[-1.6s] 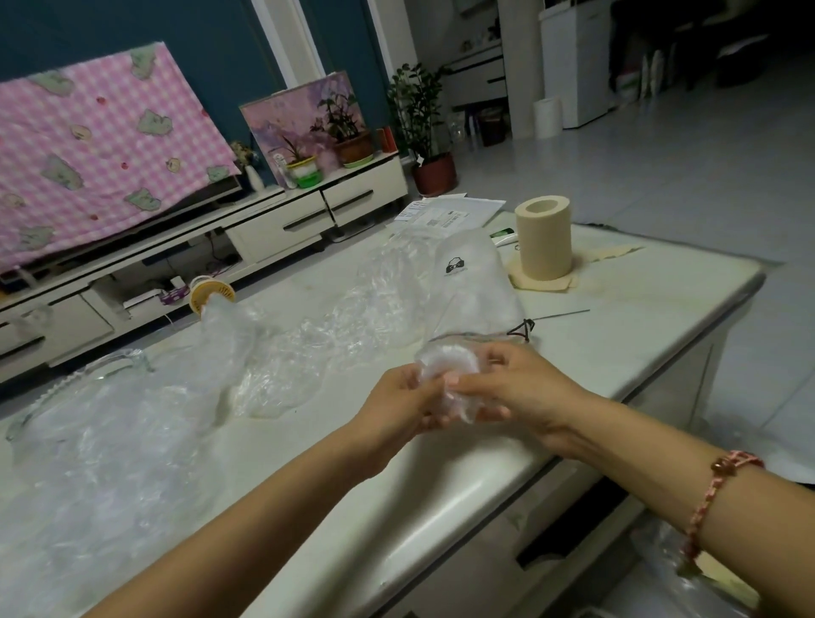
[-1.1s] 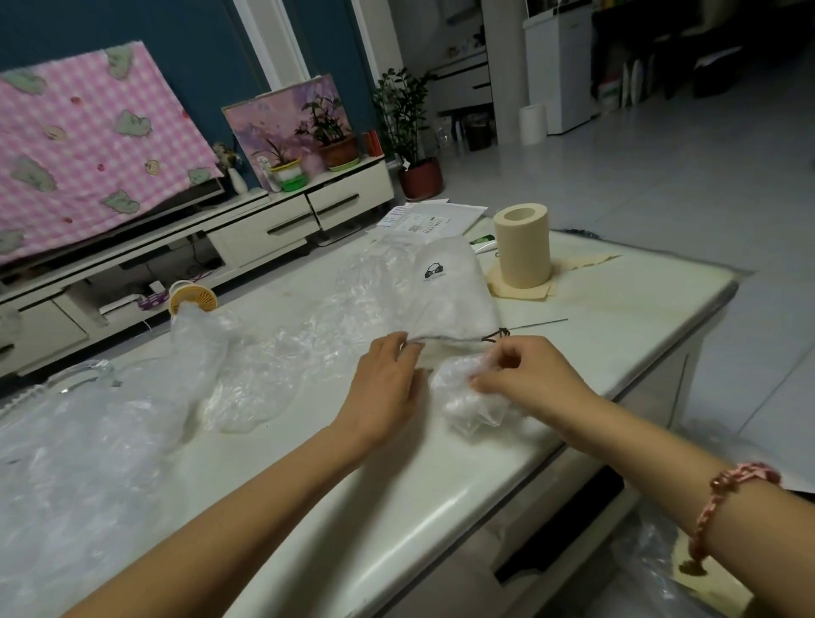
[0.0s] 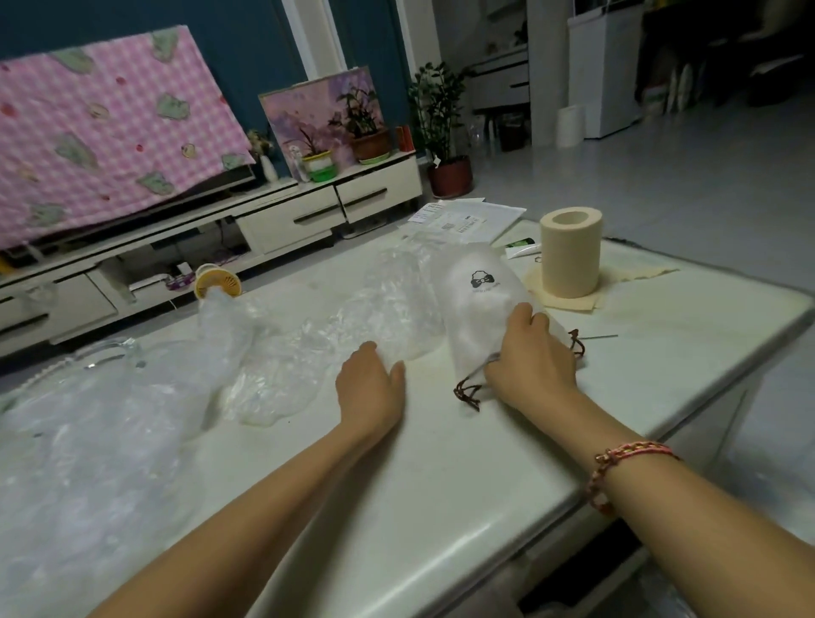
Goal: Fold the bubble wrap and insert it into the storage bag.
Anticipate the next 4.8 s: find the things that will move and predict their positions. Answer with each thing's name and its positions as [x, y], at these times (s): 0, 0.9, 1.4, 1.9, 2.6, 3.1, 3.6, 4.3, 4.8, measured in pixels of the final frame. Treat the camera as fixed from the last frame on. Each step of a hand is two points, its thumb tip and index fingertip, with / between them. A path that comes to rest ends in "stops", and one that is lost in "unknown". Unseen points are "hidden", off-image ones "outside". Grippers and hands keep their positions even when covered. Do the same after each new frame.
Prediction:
clear bubble wrap piece: [369, 329] [332, 573] [326, 539] [321, 535] [328, 472] [349, 467] outside [310, 556] [279, 553]
left hand: [394, 358]/[373, 344] [230, 558]/[275, 552] [331, 577]/[302, 468] outside/[322, 511] [279, 443]/[261, 493] [290, 449]/[271, 489] [354, 543]/[307, 543] [310, 488]/[346, 494] [285, 467]/[333, 510]
right hand: [497, 353]/[516, 316] [353, 473]/[337, 458] [335, 529]/[344, 438] [366, 559]/[368, 520] [353, 408]/[396, 438] [426, 443]/[430, 426] outside/[320, 602] [367, 512]/[307, 455] [287, 556]/[279, 571]

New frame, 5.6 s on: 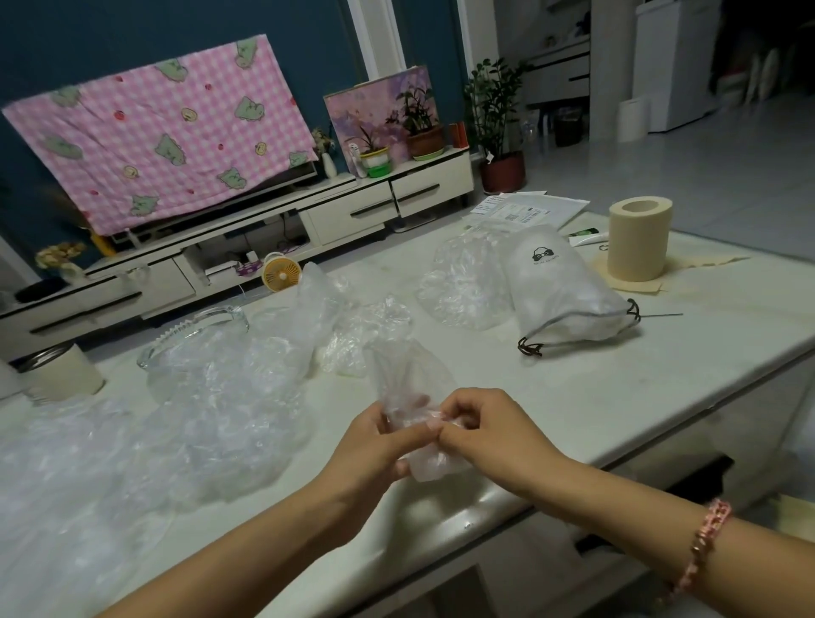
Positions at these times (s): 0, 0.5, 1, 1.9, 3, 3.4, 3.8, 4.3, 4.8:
white drawstring storage bag: [562, 291] [562, 291] [562, 291] [562, 291] [559, 282] [566, 282] [548, 274] [553, 282] [575, 288]
clear bubble wrap piece: [418, 408] [456, 463] [453, 460] [442, 430] [601, 351] [586, 318] hidden hidden hidden
clear bubble wrap piece: [463, 284] [463, 284] [463, 284] [463, 284] [463, 284] [463, 284] [463, 284] [460, 291] [424, 393]
left hand: [449, 425]/[436, 400] [459, 469]/[475, 458] [431, 433]/[461, 433] [412, 426]/[433, 408] [544, 352]/[550, 328] [539, 330]/[561, 317] [540, 320]/[555, 285] [499, 331]/[489, 330] [375, 419]/[393, 424]
right hand: [430, 423]/[431, 432] [433, 422]/[423, 409] [451, 424]/[431, 450] [461, 430]/[447, 421] [607, 342]/[600, 334] [565, 320]/[572, 315] [571, 297]/[572, 277] [556, 326]/[551, 292] [511, 337]/[488, 329]

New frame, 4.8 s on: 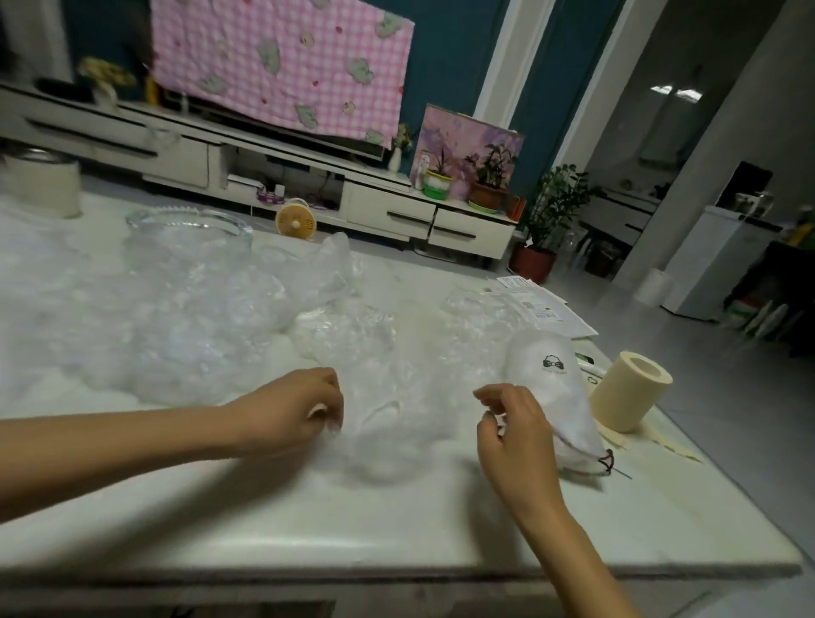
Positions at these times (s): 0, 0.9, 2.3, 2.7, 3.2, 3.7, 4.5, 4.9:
clear bubble wrap piece: [382, 414] [304, 468] [315, 449] [328, 426] [331, 433] [342, 441] [363, 435] [363, 446]
left hand: [324, 411]/[337, 425] [268, 519]/[282, 414] [286, 460]/[300, 463] [294, 381]/[270, 423] [315, 369]/[281, 361] [347, 426]/[346, 384] [301, 399]/[287, 389] [309, 378]/[330, 356]
right hand: [489, 413]/[473, 394] [320, 509]/[345, 428] [372, 471]/[372, 472] [394, 396]/[405, 436] [429, 407]/[430, 394] [351, 423]/[360, 389] [424, 424]/[419, 409] [417, 463]/[421, 432]

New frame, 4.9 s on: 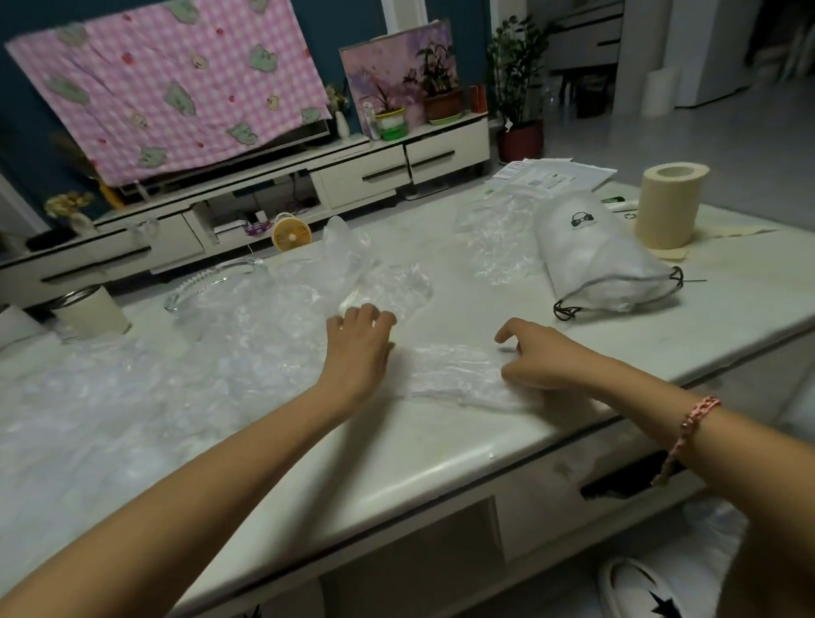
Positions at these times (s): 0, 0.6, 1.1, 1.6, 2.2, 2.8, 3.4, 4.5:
clear bubble wrap piece: [452, 373] [445, 383] [434, 373] [441, 378] [447, 388] [451, 385] [453, 368] [463, 366]
left hand: [379, 346]/[385, 320] [438, 424]/[435, 428] [421, 374]/[411, 366] [427, 378]/[431, 377] [440, 377]/[402, 331] [430, 378]/[424, 377] [445, 356]/[448, 372] [442, 350]/[441, 345]
right hand: [503, 363]/[494, 339] [495, 437]/[459, 364] [444, 389]/[462, 391] [418, 350]/[443, 346] [463, 361]/[424, 364] [439, 382]/[448, 370] [448, 357]/[450, 345] [508, 336]/[482, 343]

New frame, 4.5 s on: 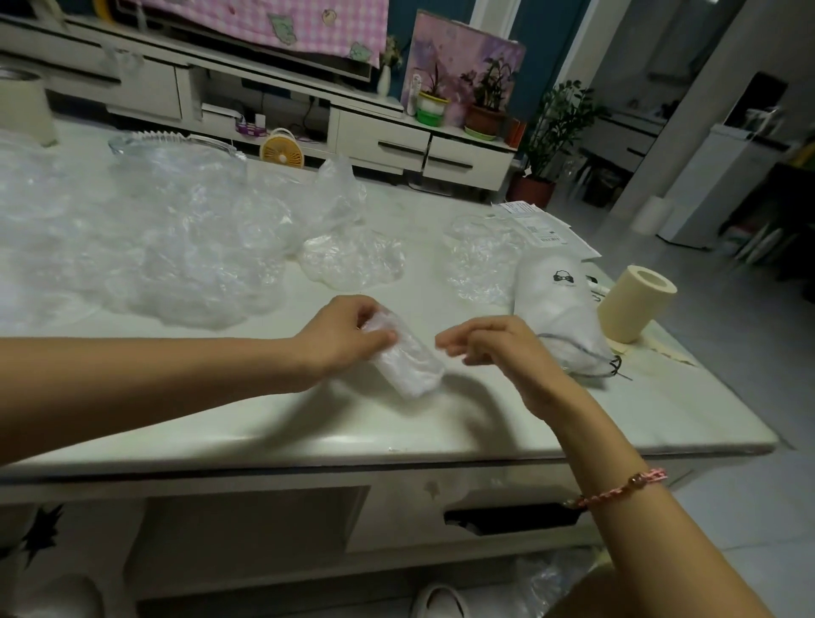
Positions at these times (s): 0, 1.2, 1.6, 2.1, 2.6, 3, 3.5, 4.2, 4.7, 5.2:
white drawstring storage bag: [562, 312] [562, 312] [562, 312] [565, 304] [575, 307] [556, 288] [556, 301] [558, 322] stops
clear bubble wrap piece: [405, 354] [478, 344] [499, 345] [594, 371] [582, 356] [577, 329] hidden hidden hidden hidden
clear bubble wrap piece: [352, 257] [352, 257] [352, 257] [352, 257] [352, 257] [352, 257] [352, 257] [409, 313] [361, 370] [363, 375]
left hand: [393, 330]/[393, 325] [478, 297]/[477, 309] [490, 344]/[492, 328] [569, 349]/[562, 339] [559, 312]/[549, 309] [570, 311]/[553, 322] [524, 323]/[505, 323] [383, 295]/[378, 303] [333, 276]/[323, 279] [369, 355]/[369, 316]
right hand: [460, 346]/[435, 341] [476, 341]/[469, 331] [509, 353]/[495, 341] [596, 373]/[604, 365] [584, 347]/[600, 346] [567, 324]/[599, 305] [545, 322]/[549, 310] [415, 345]/[422, 283] [406, 335]/[415, 345] [365, 346]/[364, 315]

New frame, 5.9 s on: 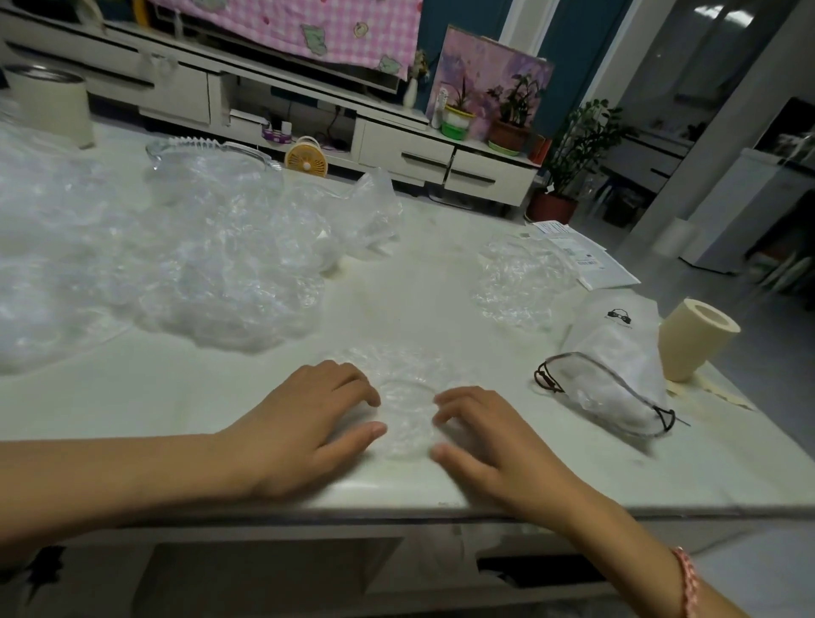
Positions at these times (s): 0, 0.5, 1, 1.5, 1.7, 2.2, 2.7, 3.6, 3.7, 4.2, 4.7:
clear bubble wrap piece: [401, 398] [404, 367] [407, 366] [412, 375] [452, 441] [451, 429] [415, 439] [430, 461] [421, 451] [405, 414] [436, 390]
left hand: [387, 426]/[384, 406] [363, 327]/[340, 365] [359, 329]/[336, 323] [386, 325]/[362, 316] [436, 369]/[429, 342] [449, 315]/[401, 318] [443, 372]/[443, 377] [421, 358]/[442, 393] [430, 378]/[446, 400] [412, 368]/[429, 372] [468, 366]/[459, 377]
right hand: [429, 450]/[428, 425] [435, 375]/[449, 395] [460, 340]/[478, 352] [485, 347]/[482, 326] [426, 388]/[420, 343] [416, 381]/[417, 372] [426, 359]/[410, 352] [459, 390]/[432, 384] [467, 387]/[437, 374] [415, 415]/[394, 392] [425, 387]/[429, 404]

